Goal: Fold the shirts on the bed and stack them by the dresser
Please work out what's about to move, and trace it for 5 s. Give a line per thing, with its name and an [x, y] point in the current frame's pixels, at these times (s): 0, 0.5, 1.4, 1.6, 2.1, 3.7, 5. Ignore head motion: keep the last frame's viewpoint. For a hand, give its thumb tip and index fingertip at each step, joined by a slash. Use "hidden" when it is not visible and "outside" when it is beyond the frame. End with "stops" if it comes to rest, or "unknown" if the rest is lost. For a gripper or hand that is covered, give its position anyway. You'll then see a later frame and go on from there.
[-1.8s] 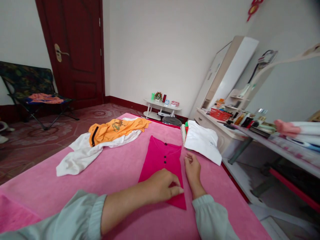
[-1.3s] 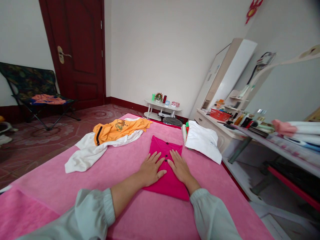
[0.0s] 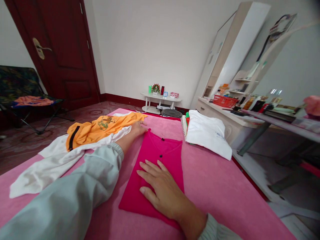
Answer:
magenta buttoned shirt: [158, 163] [157, 165] [156, 182] [157, 182] [165, 177] [207, 127] [207, 134]
left hand: [148, 131]/[146, 126] [145, 142]/[144, 137] [147, 160]/[141, 159] [149, 158]/[144, 157] [164, 160]/[168, 160] [152, 154]/[154, 146] [149, 155]/[154, 154]
right hand: [141, 191]/[135, 173] [146, 184]/[140, 174] [175, 164]/[178, 155] [174, 161]/[175, 152] [163, 163]/[165, 154] [220, 122]/[223, 120] [160, 150]/[168, 144]

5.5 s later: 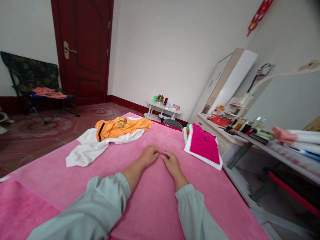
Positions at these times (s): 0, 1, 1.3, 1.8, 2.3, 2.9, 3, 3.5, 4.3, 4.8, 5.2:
orange T-shirt with black trim: [122, 127] [122, 125] [122, 126] [147, 140] [155, 145] [152, 143] [153, 143] [158, 140] [158, 146] [173, 140] [162, 143]
left hand: [158, 154]/[162, 153] [121, 135]/[121, 131] [123, 137]/[122, 135] [171, 149]/[171, 146] [148, 147]/[146, 142] [147, 149]/[147, 143] [146, 149]/[148, 143] [141, 139]/[143, 139] [140, 148]/[140, 146] [154, 130]/[156, 128] unknown
right hand: [163, 156]/[161, 152] [163, 157]/[161, 153] [163, 158]/[161, 153] [172, 149]/[170, 145] [186, 152]/[188, 148] [160, 164]/[160, 162] [170, 159]/[169, 163] [200, 152]/[198, 151] [177, 155]/[178, 156] [211, 137]/[208, 139] unknown

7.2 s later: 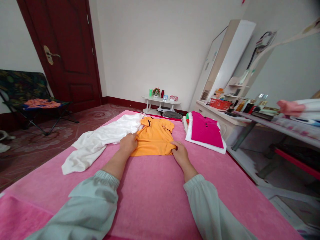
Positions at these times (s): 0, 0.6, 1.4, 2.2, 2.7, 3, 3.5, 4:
orange T-shirt with black trim: [154, 138] [154, 138] [160, 152] [163, 167] [166, 164] [162, 164] [158, 159] [163, 161]
left hand: [136, 140]/[137, 137] [136, 140]/[137, 137] [119, 159]/[127, 160] [161, 148]/[158, 141] [162, 148]/[158, 141] [162, 148]/[158, 140] [156, 143]/[149, 136] [153, 141]/[147, 135]
right hand: [174, 150]/[169, 144] [176, 141]/[177, 141] [197, 170]/[192, 163] [177, 138]/[180, 133] [191, 120]/[191, 120] [152, 126]/[155, 125] [150, 117]/[150, 115] [174, 128]/[174, 128]

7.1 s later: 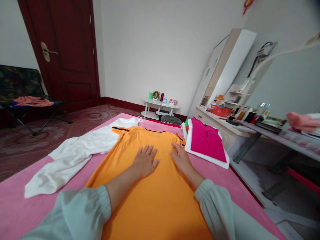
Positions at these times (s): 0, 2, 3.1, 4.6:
orange T-shirt with black trim: [153, 183] [141, 178] [141, 176] [150, 180]
left hand: [159, 160]/[157, 151] [120, 127]/[118, 124] [126, 128]/[124, 121] [153, 138]/[151, 130]
right hand: [171, 153]/[170, 143] [163, 147]/[166, 142] stops

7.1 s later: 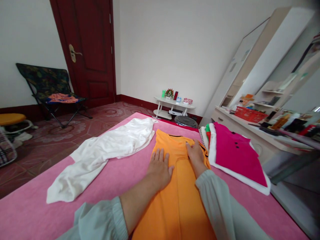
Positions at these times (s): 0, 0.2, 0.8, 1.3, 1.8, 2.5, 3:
orange T-shirt with black trim: [178, 183] [178, 184] [174, 183] [178, 185] [180, 187] [173, 198] [174, 207]
right hand: [187, 144]/[192, 140] [188, 144]/[185, 141] [159, 136]/[156, 134] [168, 144]/[168, 140] [202, 148]/[205, 148] [186, 139]/[188, 131] outside

